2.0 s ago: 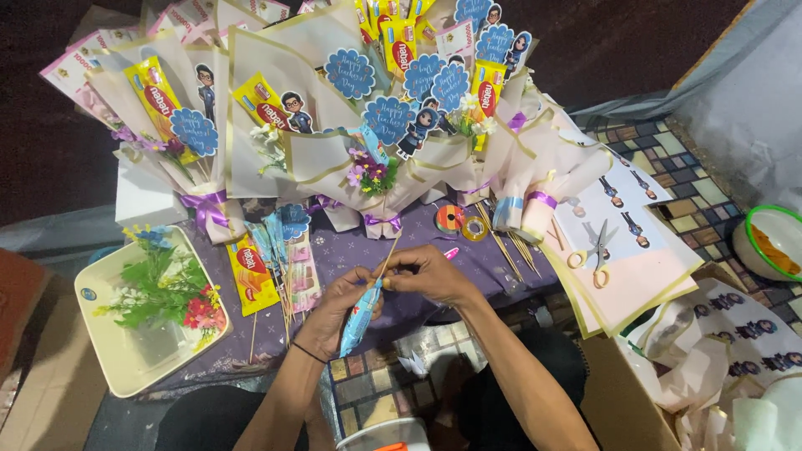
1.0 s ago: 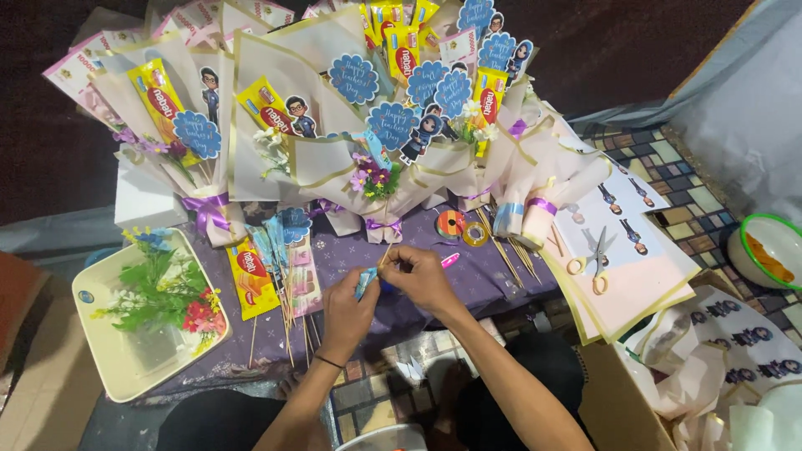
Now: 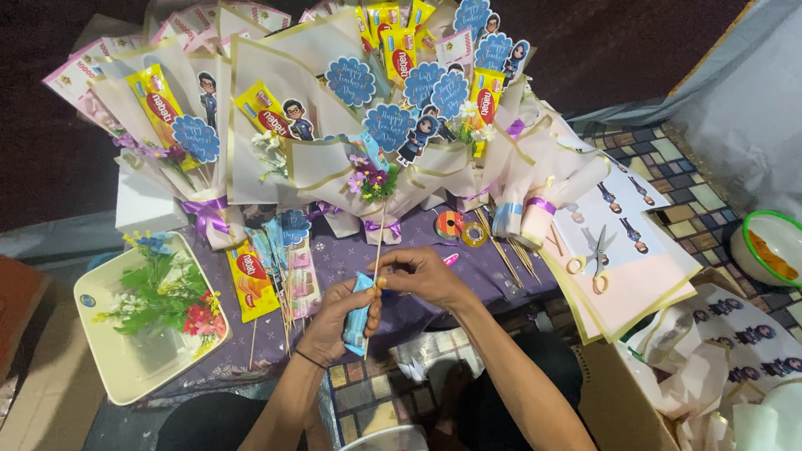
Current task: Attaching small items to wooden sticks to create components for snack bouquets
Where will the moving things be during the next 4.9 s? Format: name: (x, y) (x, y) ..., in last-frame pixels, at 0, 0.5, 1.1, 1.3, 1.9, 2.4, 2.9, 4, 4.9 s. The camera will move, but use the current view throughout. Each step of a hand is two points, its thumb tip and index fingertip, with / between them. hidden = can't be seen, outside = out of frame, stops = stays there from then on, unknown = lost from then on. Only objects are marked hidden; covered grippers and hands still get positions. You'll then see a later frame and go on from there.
light blue snack packet: (358, 314) (363, 304) (365, 305) (365, 305) (360, 320) (372, 286) (367, 287) (360, 302) (366, 286)
wooden skewer: (377, 266) (384, 266) (383, 264) (380, 269) (374, 291) (383, 257) (378, 259) (379, 265) (385, 260)
left hand: (375, 290)/(378, 294) (382, 289)/(366, 254) (378, 285)/(388, 298) (371, 288)/(381, 306) (362, 292)/(377, 317) (399, 291)/(386, 261) (368, 277)/(377, 268) (372, 271)/(378, 282) (393, 299)/(373, 252)
right hand: (374, 284)/(370, 273) (380, 276)/(382, 270) (379, 274)/(382, 272) (375, 279)/(377, 276) (373, 288)/(370, 285) (380, 257)/(381, 261) (377, 259)/(373, 256) (376, 266)/(376, 266) (380, 266)/(384, 267)

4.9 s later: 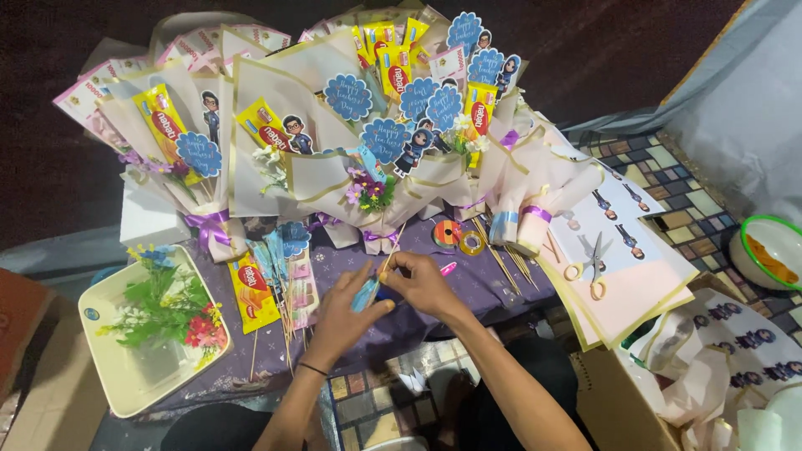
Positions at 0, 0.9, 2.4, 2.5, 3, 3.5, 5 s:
light blue snack packet: (365, 296) (379, 298) (367, 293) (365, 289) (366, 298) (368, 308) (371, 267)
wooden skewer: (383, 269) (383, 273) (386, 260) (384, 260) (381, 260) (383, 267) (393, 251)
left hand: (392, 308)/(371, 262) (370, 302)/(379, 300) (382, 292)/(376, 280) (374, 288)/(377, 283) (372, 283)/(375, 295) (366, 281)/(395, 295) (354, 278)/(349, 259)
right hand: (378, 275)/(382, 277) (379, 281)/(375, 278) (387, 262)/(383, 262) (383, 263)/(382, 263) (379, 265)/(377, 259) (381, 266)/(383, 273) (400, 247)/(405, 249)

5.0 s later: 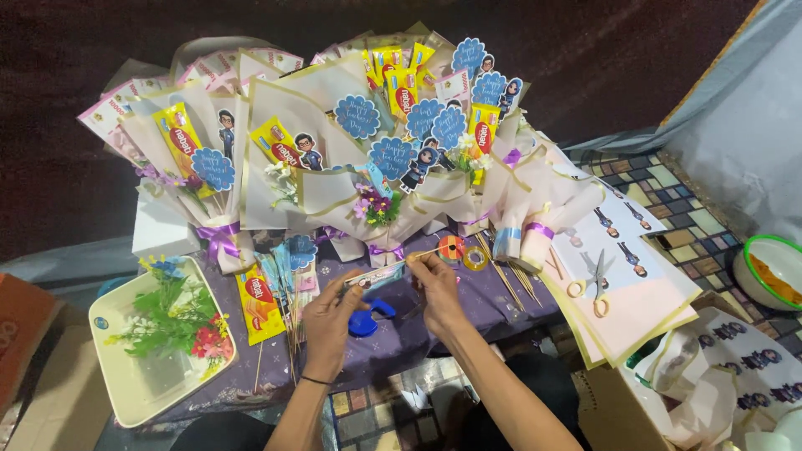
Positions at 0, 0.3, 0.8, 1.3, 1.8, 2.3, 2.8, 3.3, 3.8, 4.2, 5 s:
light blue snack packet: (377, 278) (368, 278) (357, 281) (348, 290) (342, 294) (339, 294) (333, 295) (329, 308) (338, 325) stops
wooden skewer: (399, 263) (392, 265) (383, 268) (362, 280) (360, 286) (357, 287) (356, 287) (355, 283) (356, 295) stops
left hand: (360, 289)/(356, 270) (339, 283)/(342, 272) (331, 277)/(333, 268) (325, 277)/(326, 269) (317, 275)/(316, 270) (314, 274)/(317, 270) (299, 275)/(305, 269) (310, 273)/(306, 265) (333, 277)/(336, 283) (334, 277)/(339, 284) (329, 276)/(333, 277)
right hand: (406, 260)/(410, 261) (405, 262)/(406, 263) (394, 272)/(397, 251) (378, 288)/(377, 287) (377, 294)/(375, 293) (374, 297)/(375, 295) (377, 298)/(373, 300) (381, 294)/(372, 295) (370, 305)/(364, 298) (369, 309)/(372, 310) (370, 299)/(368, 301)

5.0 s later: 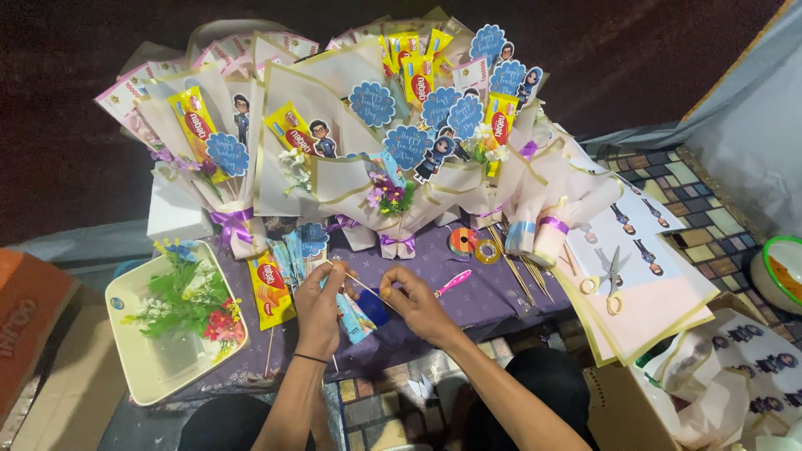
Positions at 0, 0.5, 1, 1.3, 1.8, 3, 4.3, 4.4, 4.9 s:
left hand: (341, 265)/(344, 266) (352, 271)/(349, 256) (353, 271)/(349, 254) (335, 267)/(338, 249) (334, 267)/(336, 259) stops
right hand: (381, 289)/(380, 291) (391, 283)/(390, 285) (397, 278)/(394, 278) (405, 270)/(403, 268) (420, 258)/(417, 256) (422, 269)/(416, 264) (414, 257)/(423, 276) (415, 262)/(423, 276) (405, 276)/(417, 281)

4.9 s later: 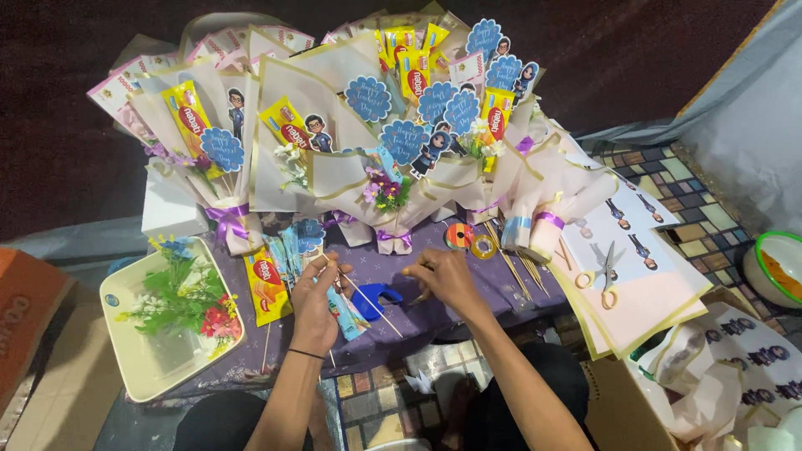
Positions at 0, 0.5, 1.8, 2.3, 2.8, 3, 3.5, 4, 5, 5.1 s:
wooden skewer: (361, 293) (361, 293) (351, 291) (345, 296) (351, 293) stops
left hand: (333, 263)/(334, 257) (334, 263)/(335, 257) (323, 264)/(324, 256) (315, 267)/(317, 259) (323, 264)/(325, 256) (325, 264)/(327, 258) stops
right hand: (402, 271)/(414, 276) (410, 267)/(407, 267) (404, 274)/(397, 269) (341, 281)/(350, 279) (374, 270)/(374, 274) (401, 268)/(401, 269) (412, 265)/(410, 265) (412, 264)/(414, 265) (385, 277)/(397, 278) (385, 278)/(397, 279)

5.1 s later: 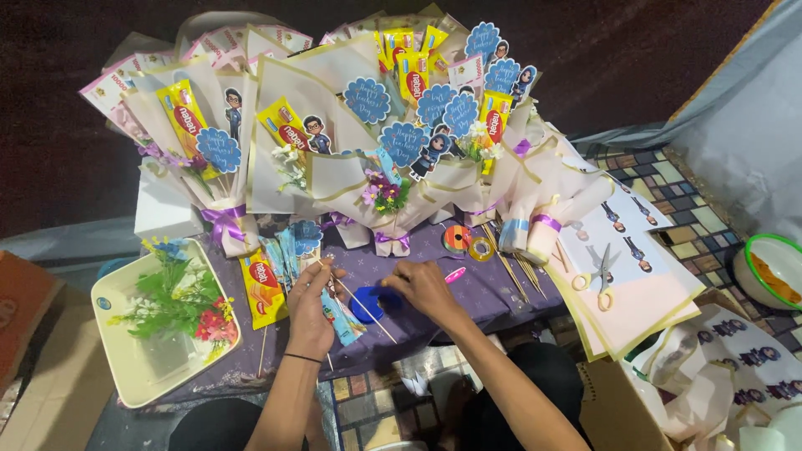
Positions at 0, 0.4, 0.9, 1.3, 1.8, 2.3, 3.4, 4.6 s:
light blue snack packet: (340, 317) (340, 316) (340, 316) (340, 315) (341, 315) (342, 315) (343, 315) (353, 306)
wooden skewer: (355, 299) (355, 298) (355, 298) (354, 296) (356, 299) (356, 298) (359, 299) (368, 289)
right hand: (384, 281)/(396, 283) (406, 275)/(392, 269) (390, 282)/(395, 285) (402, 270)/(406, 276) (407, 268)/(422, 283) (412, 268)/(417, 276) (413, 308)/(407, 309) (367, 305)/(370, 309)

